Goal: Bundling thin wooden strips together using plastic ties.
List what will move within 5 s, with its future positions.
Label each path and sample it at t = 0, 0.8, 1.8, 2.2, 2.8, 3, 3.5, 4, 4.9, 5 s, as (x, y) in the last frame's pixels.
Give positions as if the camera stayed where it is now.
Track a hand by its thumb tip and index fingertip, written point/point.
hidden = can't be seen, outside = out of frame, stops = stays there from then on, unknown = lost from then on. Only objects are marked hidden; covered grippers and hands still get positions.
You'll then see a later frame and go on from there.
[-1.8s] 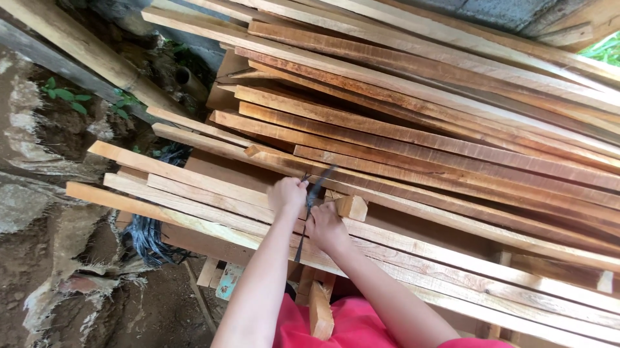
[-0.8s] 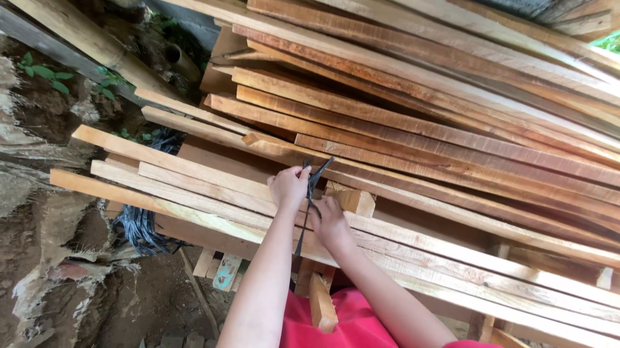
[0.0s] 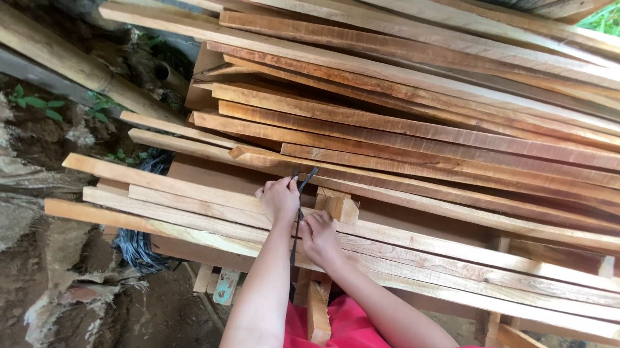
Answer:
black plastic tie: (299, 205) (301, 202) (295, 198) (286, 227) stops
black plastic tie: hidden hidden hidden hidden hidden hidden hidden (136, 259) (154, 257) (162, 259)
left hand: (294, 181)/(292, 180) (277, 181)/(281, 176) (295, 219)/(292, 211) (284, 244)/(269, 224) (251, 254)/(255, 251) (186, 262)/(190, 257) (113, 262)/(115, 252) (124, 251)/(128, 243) (137, 249)/(132, 244) (137, 249)/(130, 244)
right hand: (302, 222)/(301, 229) (299, 212)/(302, 193) (289, 203)/(291, 186) (294, 249)/(300, 217) (280, 217)/(283, 203) (203, 251)/(208, 238) (147, 259)/(149, 248) (126, 235)/(137, 242) (157, 272)/(159, 276) (170, 276)/(177, 275)

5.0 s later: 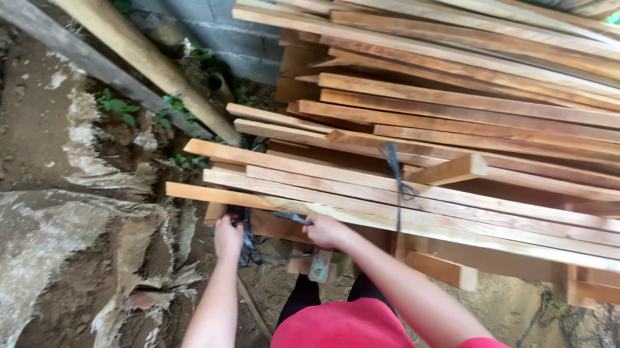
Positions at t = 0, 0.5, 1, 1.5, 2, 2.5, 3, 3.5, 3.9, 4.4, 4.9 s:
black plastic tie: (294, 218) (379, 202) (483, 198) (537, 202) (534, 203) (536, 205) (538, 206) (543, 230) (545, 229) (522, 195) (537, 193)
left hand: (241, 225)/(233, 221) (290, 215)/(281, 210) (493, 225)/(476, 207) (510, 242)/(494, 208) (503, 243)/(490, 207) (505, 243)/(494, 208) (503, 244)/(494, 208) (488, 266)/(507, 232) (506, 265)/(513, 228) (516, 264)/(512, 220) (515, 264)/(514, 218)
right hand: (306, 231)/(304, 234) (424, 212)/(415, 214) (502, 214)/(496, 215) (545, 215)/(544, 213) (540, 214)/(539, 212) (539, 216)/(542, 213) (541, 216)/(543, 213) (554, 243)/(553, 236) (549, 235)/(547, 229) (526, 200)/(526, 204) (543, 198)/(532, 205)

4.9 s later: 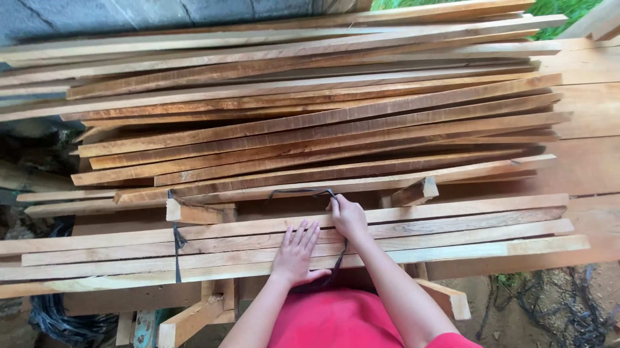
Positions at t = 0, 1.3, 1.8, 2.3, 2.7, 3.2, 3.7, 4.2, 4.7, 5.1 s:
black plastic tie: (330, 196) (316, 258) (276, 302) (309, 318) (303, 316) (305, 299) (315, 304) (319, 294) (323, 292) (322, 299)
left hand: (330, 272)/(315, 227) (309, 263)/(309, 262) (324, 314)/(324, 313) (310, 284)/(313, 286) (324, 209)/(312, 207) (339, 215)/(326, 219) (351, 214)/(346, 222) (348, 217)/(348, 213) (348, 220)/(349, 210) (349, 224)/(349, 212)
right hand: (334, 200)/(332, 209) (335, 255)/(337, 253) (329, 254)/(318, 259) (339, 291)/(345, 291) (340, 270)/(341, 273) (334, 261)/(332, 270) (341, 283)/(338, 293) (349, 255)/(344, 266) (347, 252)/(343, 270) (345, 249)/(344, 266)

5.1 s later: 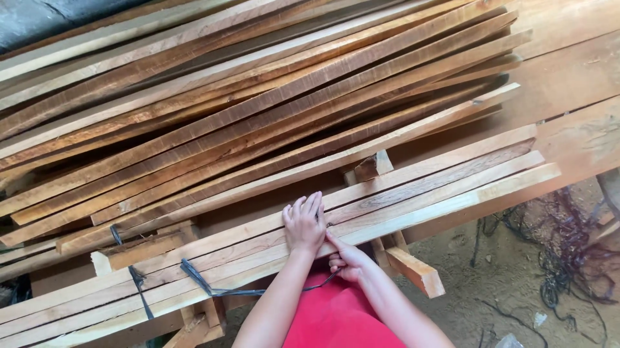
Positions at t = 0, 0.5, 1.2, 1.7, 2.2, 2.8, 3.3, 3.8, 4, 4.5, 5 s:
black plastic tie: (312, 287) (311, 290) (312, 287) (333, 253) (326, 211) (305, 179) (306, 187) (317, 189) (315, 190) (311, 186) (314, 184)
left hand: (323, 206)/(322, 192) (325, 202)/(323, 189) (322, 201)/(320, 189) (320, 200)/(318, 190) (317, 199)/(317, 192) (320, 198)/(319, 192) (314, 194)/(315, 185) (302, 178)/(302, 173) (291, 173)/(292, 173) (296, 179)/(300, 170) (314, 196)/(307, 173)
right hand: (326, 231)/(329, 247) (327, 232)/(328, 249) (331, 222)/(333, 246) (343, 259)/(347, 277) (304, 167)/(304, 173) (322, 176)/(311, 172) (318, 200)/(317, 194) (327, 198)/(327, 196) (323, 200)/(323, 190) (323, 201)/(315, 198) (314, 198)/(313, 197)

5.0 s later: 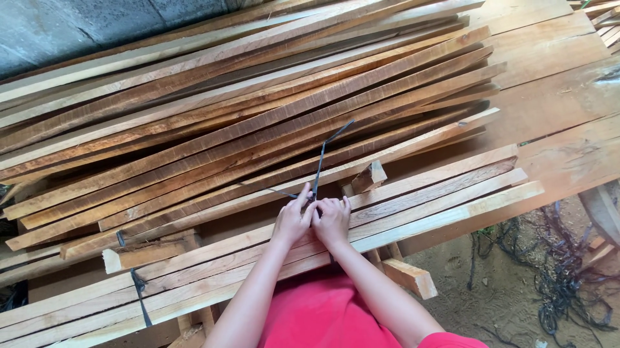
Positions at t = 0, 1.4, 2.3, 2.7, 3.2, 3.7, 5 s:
black plastic tie: (314, 195) (326, 200) (308, 196) (312, 197) (308, 204) stops
left hand: (314, 206)/(308, 184) (311, 208)/(313, 211) (318, 200)/(322, 200) (315, 193)/(315, 204) (301, 193)/(306, 201) (311, 208)/(312, 205) (310, 198)/(309, 208)
right hand: (313, 208)/(312, 208) (327, 217)/(326, 209) (317, 209)/(316, 213) (316, 203)/(315, 213) (312, 202)/(311, 214) (311, 207)/(318, 208) (311, 205)/(309, 209)

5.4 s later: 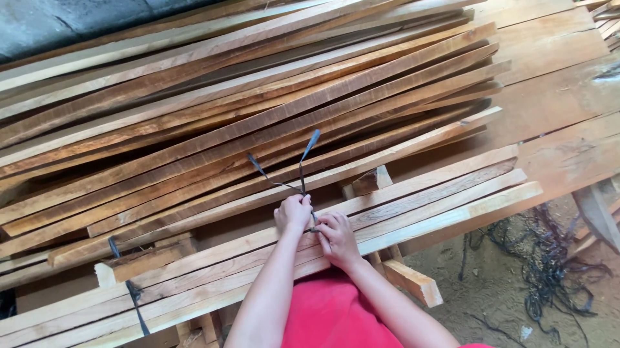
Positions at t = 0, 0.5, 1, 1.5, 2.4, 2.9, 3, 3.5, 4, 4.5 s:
black plastic tie: (309, 211) (310, 214) (306, 210) (306, 212) (302, 191) (310, 203) stops

